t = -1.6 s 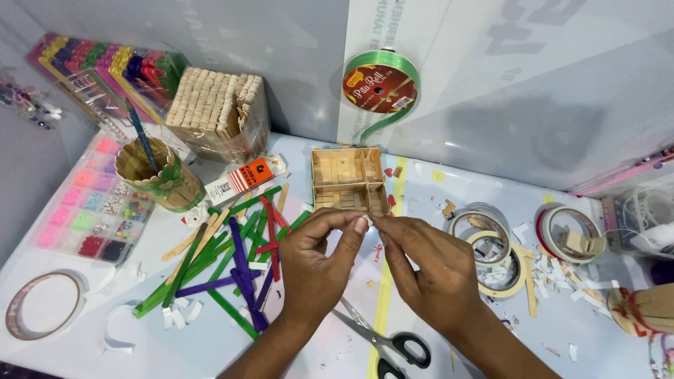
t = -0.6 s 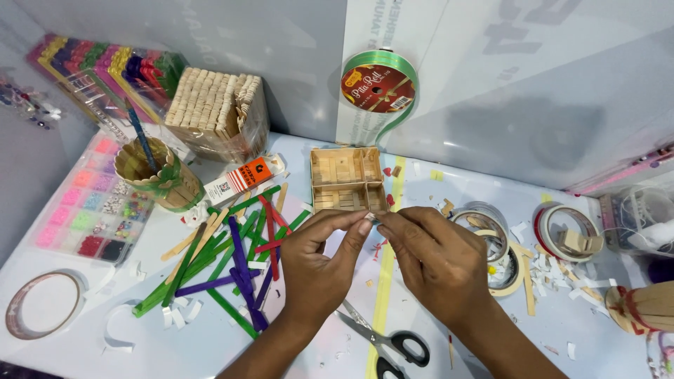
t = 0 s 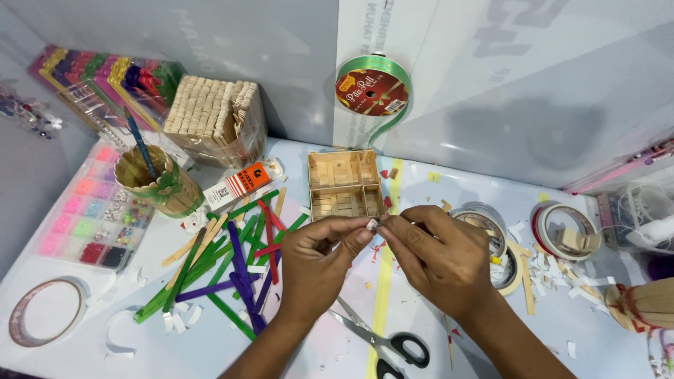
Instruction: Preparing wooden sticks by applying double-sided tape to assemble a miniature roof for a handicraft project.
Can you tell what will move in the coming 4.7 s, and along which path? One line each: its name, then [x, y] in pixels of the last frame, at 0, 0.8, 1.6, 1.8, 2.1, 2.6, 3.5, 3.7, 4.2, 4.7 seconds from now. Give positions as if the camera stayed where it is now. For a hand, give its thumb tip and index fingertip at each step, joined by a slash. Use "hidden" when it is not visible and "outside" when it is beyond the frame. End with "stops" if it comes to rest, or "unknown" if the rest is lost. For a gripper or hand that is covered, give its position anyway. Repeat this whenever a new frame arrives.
small red heart cutout with tape backing: [372, 224] [373, 230] [373, 227] [372, 226] [368, 225] [360, 218] [346, 209] [347, 208] [352, 214] [354, 213]
yellow utility knife: [437, 241] [434, 243] [432, 244] [431, 243] [429, 246] [396, 231] hidden hidden [437, 318] [437, 318]
left hand: [372, 234]/[367, 218] [373, 238]/[369, 225] [370, 235]/[367, 219] [367, 232]/[366, 218] [359, 226]/[360, 214] [355, 224]/[356, 208] [342, 212]/[341, 212] [339, 212]/[340, 211] [344, 214]/[344, 212] [347, 216]/[352, 203]
right hand: [382, 225]/[387, 219] [383, 228]/[385, 223] [379, 231]/[387, 230] [376, 233]/[384, 230] [370, 238]/[377, 230] [382, 231]/[386, 216] [380, 272]/[382, 272] [398, 305]/[413, 308] [359, 236]/[367, 229] [354, 223]/[361, 217]

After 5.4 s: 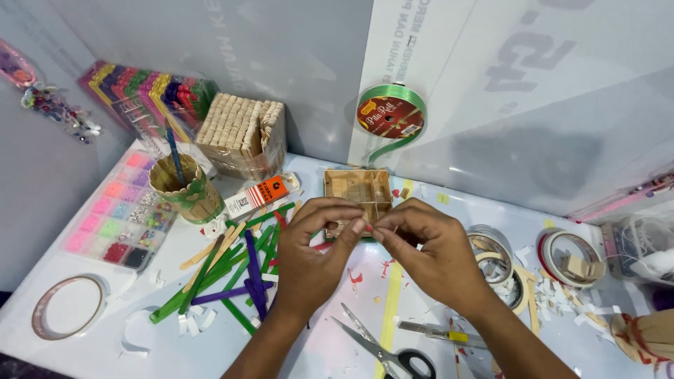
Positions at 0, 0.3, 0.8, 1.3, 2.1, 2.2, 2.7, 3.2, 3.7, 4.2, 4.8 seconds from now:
small red heart cutout with tape backing: [369, 226] [371, 228] [367, 223] [367, 223] [371, 228] [368, 228] [363, 211] [357, 209] stops
left hand: [361, 221]/[362, 213] [367, 224]/[363, 220] [364, 220]/[359, 219] [360, 217]/[356, 215] [332, 236]/[336, 231] [337, 233]/[339, 230] [346, 207]/[345, 221] [340, 198]/[338, 224] [338, 195]/[337, 220] [336, 193]/[333, 220] [343, 206]/[343, 214]
right hand: [375, 232]/[373, 232] [376, 231]/[372, 228] [375, 229]/[368, 224] [374, 225]/[371, 221] [382, 227]/[375, 223] [381, 228]/[375, 226] [378, 209]/[374, 210] [370, 205]/[367, 210] [364, 204]/[365, 209] stops

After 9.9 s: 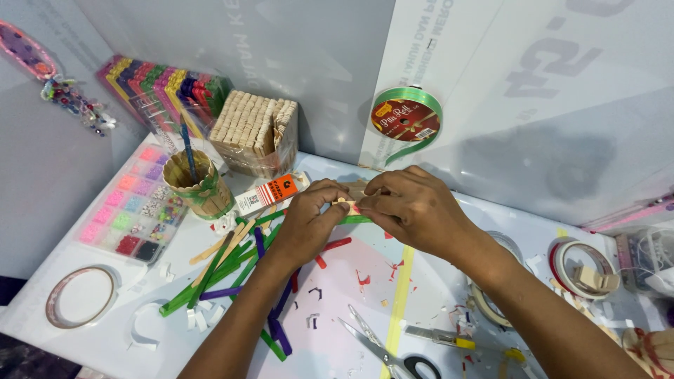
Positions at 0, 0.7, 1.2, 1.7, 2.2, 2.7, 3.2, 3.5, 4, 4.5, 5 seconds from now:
left hand: [346, 204]/[353, 213] [338, 211]/[349, 217] [341, 222]/[353, 214] stops
right hand: [366, 207]/[366, 208] [365, 211]/[366, 210] [365, 211]/[361, 208] [375, 208]/[364, 194] [370, 211]/[366, 207] stops

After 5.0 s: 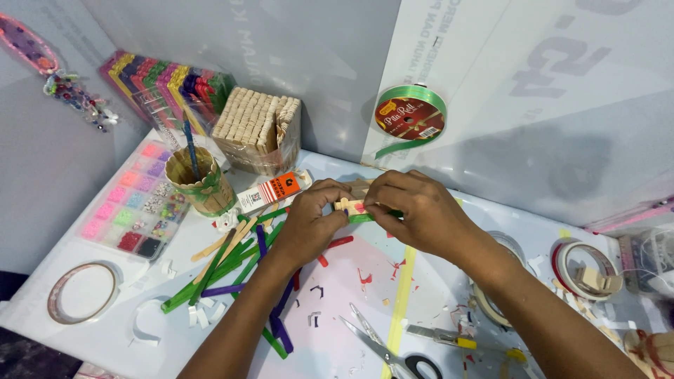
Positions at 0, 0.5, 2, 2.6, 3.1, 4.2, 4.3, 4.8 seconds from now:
wooden popsicle-stick organizer box: [359, 202] [360, 202] [366, 202] [362, 200] [362, 200] [368, 195] stops
left hand: [345, 218]/[358, 206] [344, 218]/[358, 208] [356, 216]/[360, 215] [354, 212]/[357, 210] [358, 218]/[357, 211] [366, 222]/[362, 215] [366, 220]/[357, 220] [356, 214]/[347, 217]
right hand: [371, 206]/[370, 207] [370, 206]/[370, 206] [370, 229]/[362, 203] [369, 224]/[366, 208] [368, 224]/[367, 207] [369, 228]/[371, 211] [366, 230]/[370, 215] [396, 230]/[401, 177]

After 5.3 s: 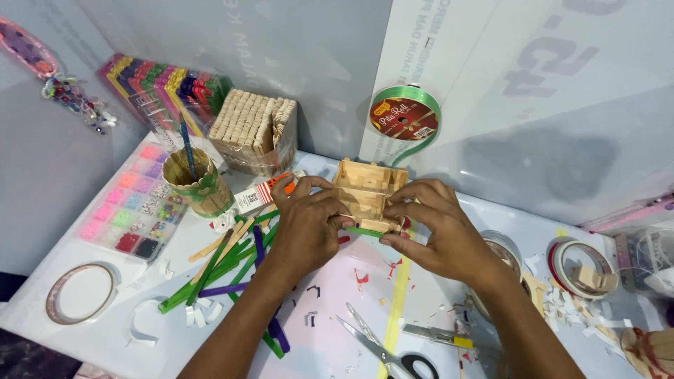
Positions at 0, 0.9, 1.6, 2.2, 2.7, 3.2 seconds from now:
wooden popsicle-stick organizer box: [368, 198] [371, 211] [370, 209] [370, 212] [356, 197] [360, 207]
left hand: [356, 222]/[346, 222] [343, 202]/[352, 203] [355, 219]/[350, 222] [360, 226]/[352, 227] [346, 217]/[338, 219] [348, 245]/[345, 239]
right hand: [385, 237]/[385, 215] [401, 221]/[407, 226] [408, 211]/[402, 210] [403, 214]/[399, 213] [414, 240]/[405, 229] [412, 243]/[409, 241]

